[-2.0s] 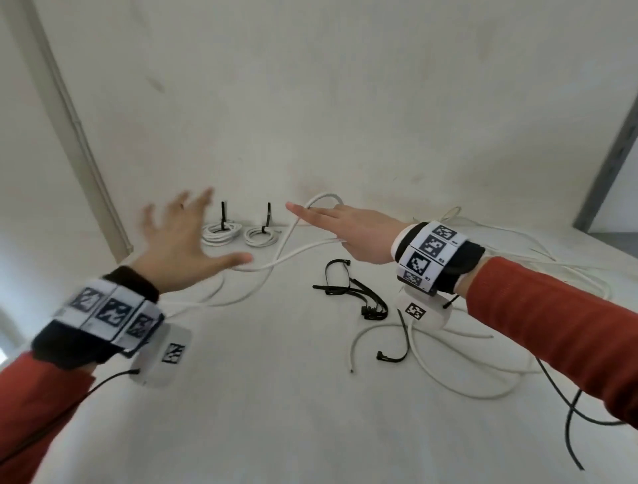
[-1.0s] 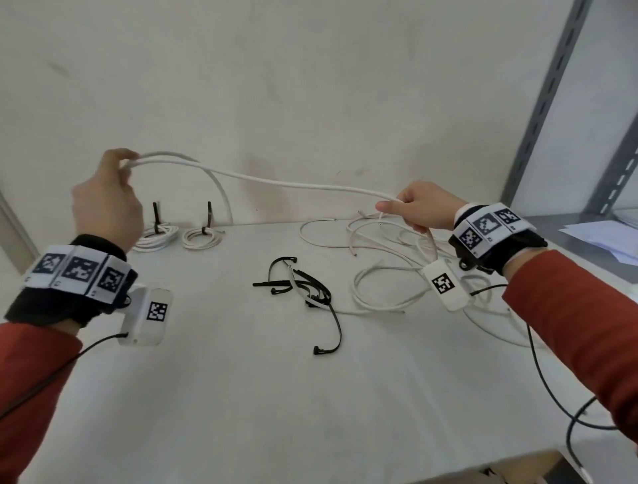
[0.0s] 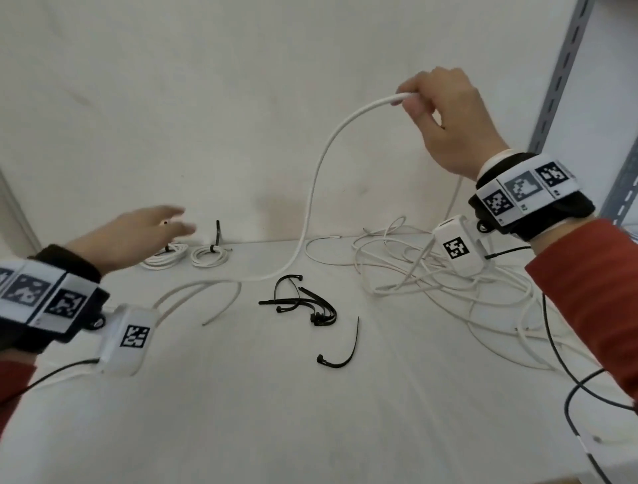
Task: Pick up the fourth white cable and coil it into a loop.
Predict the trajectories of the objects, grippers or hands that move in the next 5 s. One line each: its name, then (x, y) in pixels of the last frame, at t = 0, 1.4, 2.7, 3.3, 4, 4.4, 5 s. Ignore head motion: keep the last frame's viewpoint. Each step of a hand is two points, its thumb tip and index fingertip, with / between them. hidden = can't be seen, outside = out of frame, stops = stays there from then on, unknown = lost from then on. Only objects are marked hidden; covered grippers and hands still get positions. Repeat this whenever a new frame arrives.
white cable: (311, 200) (329, 136) (288, 187) (332, 99) (352, 78) (278, 184) (348, 87)
left hand: (202, 224)/(190, 211) (256, 182)/(262, 181) (269, 194)/(277, 221) (245, 186)/(249, 215) (243, 240)/(245, 242) (179, 170)/(190, 179) (190, 186)/(210, 155)
right hand: (408, 94)/(398, 100) (422, 91)/(405, 65) (298, 171)/(313, 211) (395, 107)/(382, 96) (323, 107)/(326, 103) (285, 178)/(297, 216) (404, 68)/(393, 63)

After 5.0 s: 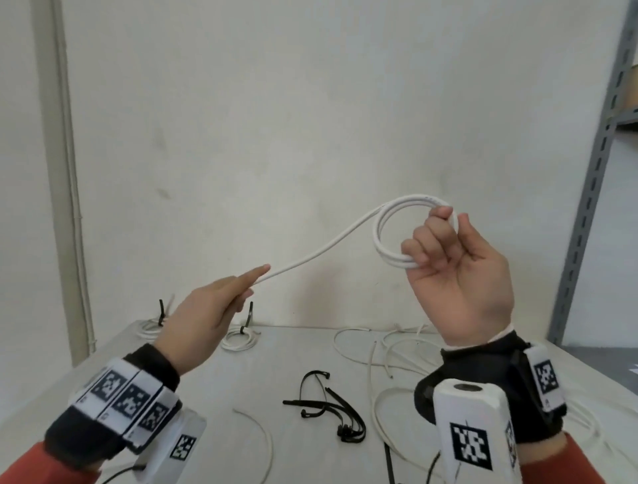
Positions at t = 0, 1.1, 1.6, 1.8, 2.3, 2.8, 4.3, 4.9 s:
white cable: (399, 225) (318, 290) (385, 241) (395, 239) (369, 237) (311, 281) (405, 254) (326, 373)
left hand: (249, 292)/(270, 264) (279, 269)/(289, 266) (252, 289)/(268, 279) (246, 307)/(269, 280) (245, 357)/(288, 327) (259, 323)/(256, 318) (221, 359)/(223, 365) (141, 219)/(130, 246)
right hand: (448, 214)/(441, 214) (329, 264)/(331, 315) (429, 214)/(416, 241) (441, 217)/(424, 231) (397, 199)/(384, 204) (282, 314)/(295, 308) (452, 238)/(442, 250) (335, 354)/(337, 406)

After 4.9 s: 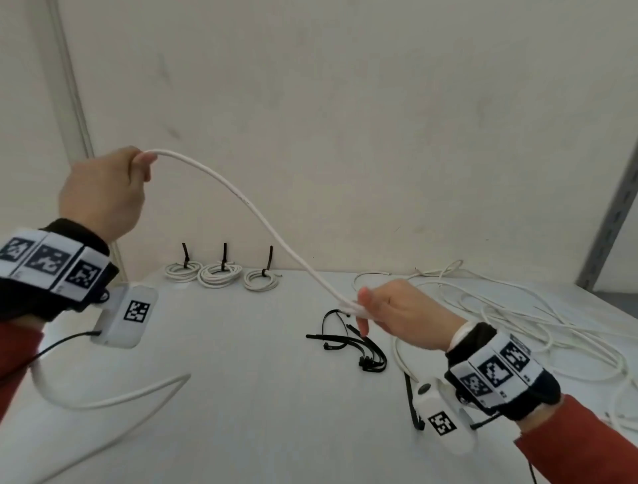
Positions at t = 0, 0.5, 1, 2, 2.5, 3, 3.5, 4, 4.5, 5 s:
white cable: (351, 305) (395, 260) (424, 224) (298, 268) (290, 269) (295, 267) (301, 265) (304, 271) (302, 292) (320, 277)
left hand: (151, 149)/(145, 180) (224, 261)/(212, 280) (256, 299)/(240, 305) (297, 271)/(300, 251) (296, 259)/(297, 248) (303, 230)/(284, 240) (291, 215)/(285, 249) (292, 222)/(293, 257) (300, 228)/(292, 272) (316, 240)/(313, 267)
right hand: (362, 284)/(362, 336) (454, 208)/(433, 268) (464, 191)/(444, 200) (324, 204)/(307, 265) (318, 219)/(304, 246) (316, 233)/(300, 244) (324, 236)/(308, 246) (322, 256)/(317, 256) (329, 245)/(313, 287) (335, 240)/(335, 261)

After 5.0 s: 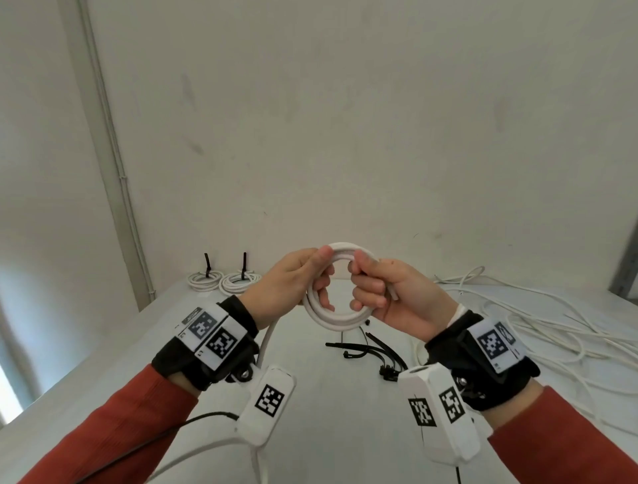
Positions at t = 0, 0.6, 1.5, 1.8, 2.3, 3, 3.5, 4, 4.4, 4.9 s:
white cable: (340, 285) (359, 299) (384, 277) (410, 233) (450, 200) (364, 257) (395, 233) (446, 202) (371, 226) (333, 263)
left hand: (335, 249)/(333, 275) (337, 262)/(334, 292) (335, 249)/(330, 279) (293, 262)/(296, 280) (254, 260)/(238, 277) (257, 200)/(253, 206) (283, 230)/(281, 240) (285, 253)/(293, 239) (323, 243)/(320, 242) (333, 232)/(337, 238)
right hand: (354, 250)/(355, 270) (367, 245)/(380, 283) (402, 229)/(414, 263) (447, 203)/(445, 217) (496, 165)/(482, 171) (356, 258)/(367, 293) (433, 187)/(437, 231) (480, 173)/(473, 172) (351, 231)/(350, 254) (345, 235)/(373, 266)

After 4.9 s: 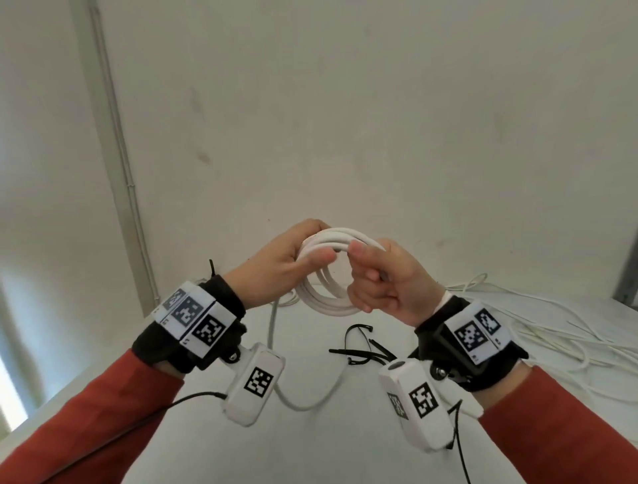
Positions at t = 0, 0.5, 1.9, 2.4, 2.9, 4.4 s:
white cable: (337, 269) (332, 261) (471, 210) (388, 248) (351, 280) (366, 315)
left hand: (337, 240)/(341, 245) (331, 202)/(324, 240) (311, 260)/(304, 263) (335, 239)/(333, 241) (329, 236)/(340, 242) (348, 283)/(357, 312)
right hand: (349, 243)/(376, 273) (333, 235)/(340, 257) (508, 179)/(494, 184) (363, 262)/(369, 273) (380, 233)/(360, 295) (386, 281)/(371, 299)

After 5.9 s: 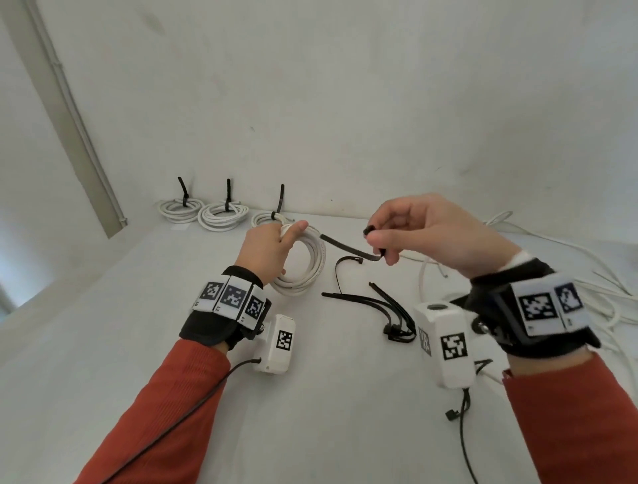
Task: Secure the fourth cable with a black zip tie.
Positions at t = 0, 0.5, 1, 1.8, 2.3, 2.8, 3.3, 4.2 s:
white cable: (298, 259) (328, 253) (346, 275) (356, 281) (357, 280) (353, 285) (353, 279) (326, 235)
black zip tie: (354, 250) (336, 224) (358, 226) (360, 232) (358, 231) (358, 237) (362, 234) (342, 211)
left hand: (305, 217)/(287, 243) (339, 206)/(324, 236) (368, 248)/(338, 260) (359, 234)/(363, 263) (365, 220)/(358, 261) (367, 231)/(357, 256) (368, 233)/(358, 253) (345, 216)/(332, 216)
right hand: (366, 242)/(368, 240) (352, 235)/(359, 225) (357, 223)/(357, 231) (364, 229)/(365, 220) (366, 224)/(368, 216) (365, 223)/(364, 217) (369, 225)/(396, 198) (350, 217)/(356, 242)

